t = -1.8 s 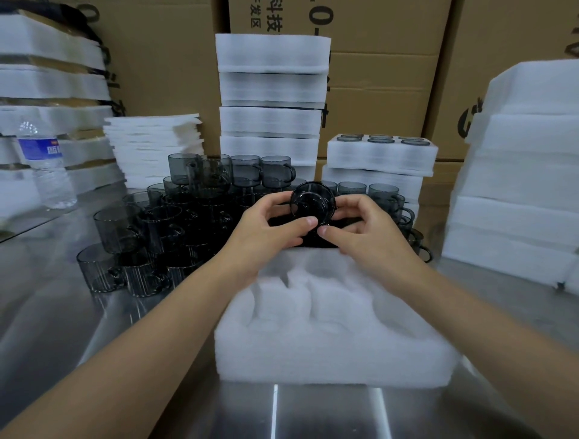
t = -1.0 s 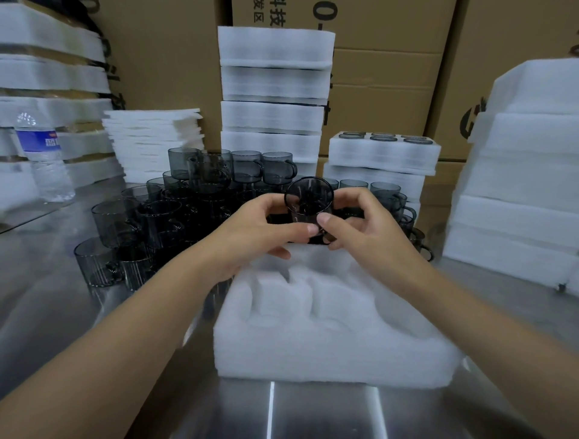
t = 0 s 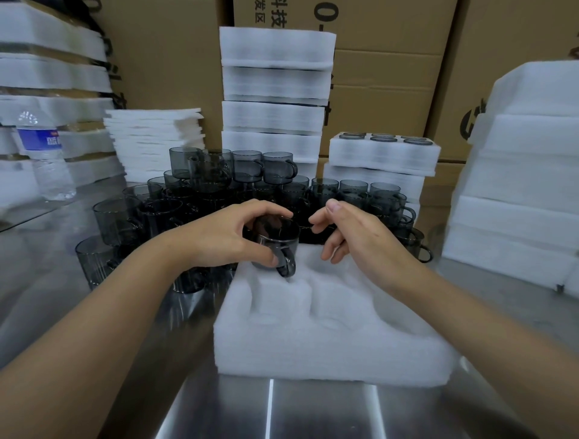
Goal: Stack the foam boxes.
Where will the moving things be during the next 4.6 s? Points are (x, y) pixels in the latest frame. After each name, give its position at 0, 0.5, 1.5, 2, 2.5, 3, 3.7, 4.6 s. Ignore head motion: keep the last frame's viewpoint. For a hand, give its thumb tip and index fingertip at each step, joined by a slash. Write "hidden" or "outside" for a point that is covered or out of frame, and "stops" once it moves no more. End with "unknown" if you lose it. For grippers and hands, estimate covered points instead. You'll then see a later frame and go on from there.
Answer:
smoky glass mug: (277, 243) (276, 250) (276, 262) (279, 266) (279, 269) (276, 265) (271, 260) (271, 260)
smoky glass mug: (278, 167) (278, 167) (278, 167) (278, 167) (278, 167) (278, 167) (278, 167) (288, 154)
left hand: (283, 263)/(301, 214) (284, 270)/(300, 220) (299, 241)/(320, 226) (300, 247)/(318, 235) (297, 253)/(317, 237) (325, 264)/(315, 231) (331, 247)/(331, 238) (303, 166)/(293, 145)
right hand: (328, 200)/(308, 223) (323, 204)/(304, 232) (320, 203)/(302, 235) (318, 206)/(302, 239) (315, 210)/(300, 240) (318, 209)/(304, 240) (324, 211)/(319, 254) (336, 200)/(324, 251)

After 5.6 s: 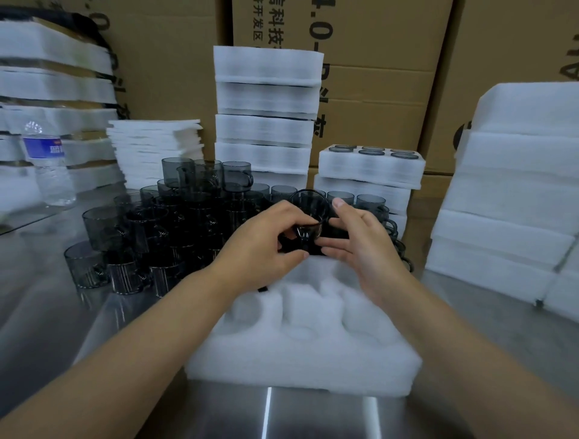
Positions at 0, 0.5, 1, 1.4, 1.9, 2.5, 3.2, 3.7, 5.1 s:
smoky glass mug: (305, 226) (310, 222) (315, 230) (309, 232) (311, 233) (303, 260) (298, 261) (302, 262) (301, 266)
left hand: (306, 250)/(318, 221) (321, 259)/(296, 172) (312, 258)/(308, 198) (308, 258)/(314, 208) (312, 261)/(315, 218) (313, 215)/(323, 232) (299, 211)/(316, 239) (299, 222)/(312, 238) (307, 246)/(314, 244)
right hand: (333, 197)/(331, 209) (326, 212)/(326, 213) (324, 208)/(322, 216) (318, 214)/(317, 213) (319, 208)/(315, 216) (308, 220)/(302, 240) (308, 231)/(301, 243) (315, 235)/(305, 232) (305, 250)/(297, 247)

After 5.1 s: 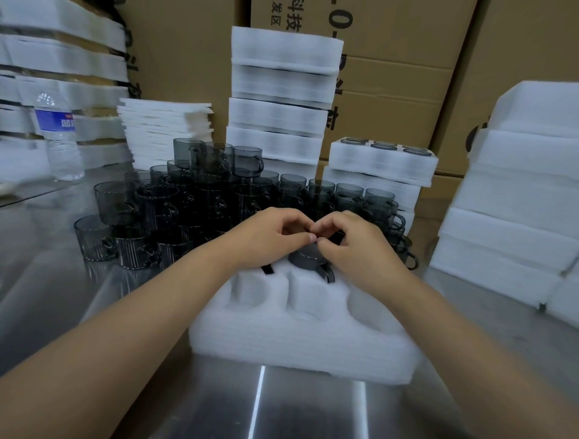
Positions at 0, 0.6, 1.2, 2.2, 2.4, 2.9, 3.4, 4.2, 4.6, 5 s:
smoky glass mug: (250, 201) (250, 201) (250, 201) (253, 195) (253, 196) (267, 181) (312, 202) (327, 217) (325, 222) (324, 222)
left hand: (316, 234)/(323, 232) (315, 259)/(323, 245) (313, 253)/(322, 245) (264, 222)/(261, 183) (263, 222)/(261, 181) (272, 200)/(267, 173) (302, 225)/(304, 209) (297, 218)/(313, 193) (323, 254)/(326, 193) (326, 255)/(330, 195)
right hand: (313, 238)/(306, 234) (309, 246)/(297, 241) (308, 245)/(295, 238) (338, 230)/(333, 228) (338, 231)/(332, 229) (339, 230)/(331, 231) (341, 196)/(334, 196) (346, 199)/(338, 203) (342, 199)/(337, 203) (342, 195)/(336, 205)

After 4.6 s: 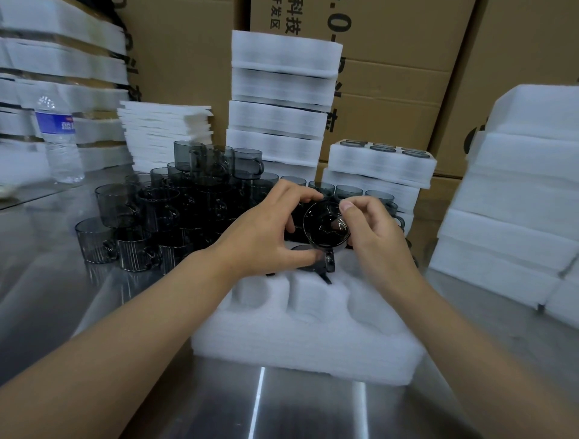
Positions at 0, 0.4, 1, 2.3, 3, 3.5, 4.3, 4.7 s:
smoky glass mug: (326, 224) (325, 225) (319, 222) (349, 216) (363, 256) (363, 256) (360, 264) (357, 262)
left hand: (324, 256)/(326, 195) (326, 256)/(329, 197) (325, 253)/(320, 202) (319, 233)/(317, 191) (301, 224)/(314, 204) (300, 225)/(314, 203) (301, 228)/(310, 228) (299, 230)/(306, 232)
right hand: (342, 201)/(337, 205) (342, 197)/(336, 207) (342, 199)/(335, 207) (333, 207)/(350, 196) (355, 255)/(359, 237) (343, 230)/(343, 232) (321, 256)/(317, 238) (319, 258)/(317, 236)

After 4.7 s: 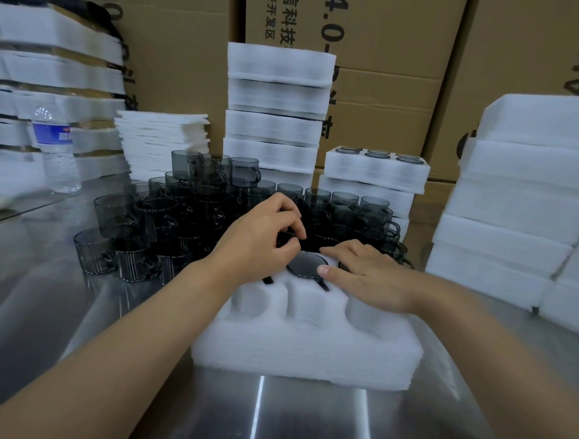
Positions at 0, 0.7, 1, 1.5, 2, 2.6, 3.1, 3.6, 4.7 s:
smoky glass mug: (213, 173) (210, 174) (210, 175) (212, 173) (226, 136) (301, 215) (302, 217) (315, 217) (315, 231)
left hand: (296, 238)/(304, 239) (259, 146)/(257, 128) (210, 154)/(208, 155) (239, 169)/(210, 152) (247, 124)/(200, 75) (332, 225)/(308, 170) (330, 229)/(315, 176) (334, 233)/(323, 196) (333, 261)/(332, 206)
right hand: (317, 265)/(314, 243) (317, 265)/(314, 244) (317, 265)/(313, 245) (317, 265)/(313, 245) (317, 265)/(313, 245) (318, 258)/(315, 245) (311, 209)/(305, 214) (334, 203)/(313, 213) (315, 211)/(309, 215)

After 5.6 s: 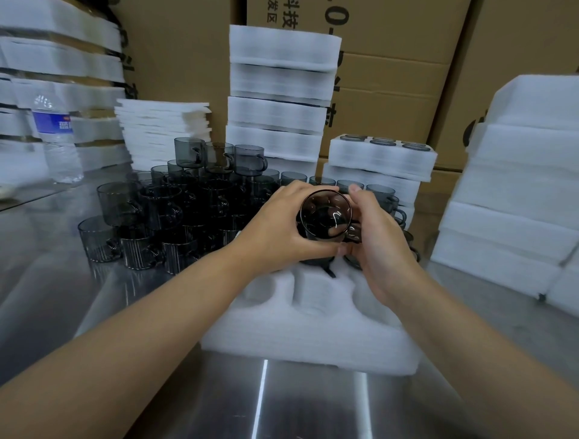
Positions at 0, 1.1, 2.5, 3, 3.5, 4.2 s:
smoky glass mug: (325, 217) (335, 206) (248, 269) (253, 272) (250, 273) (247, 278)
left hand: (346, 251)/(342, 188) (339, 236)/(341, 185) unknown
right hand: (347, 185)/(320, 197) (323, 216)/(348, 172) (230, 303)/(235, 255) (234, 293)/(235, 228) (230, 285)/(236, 230) (240, 291)/(234, 269)

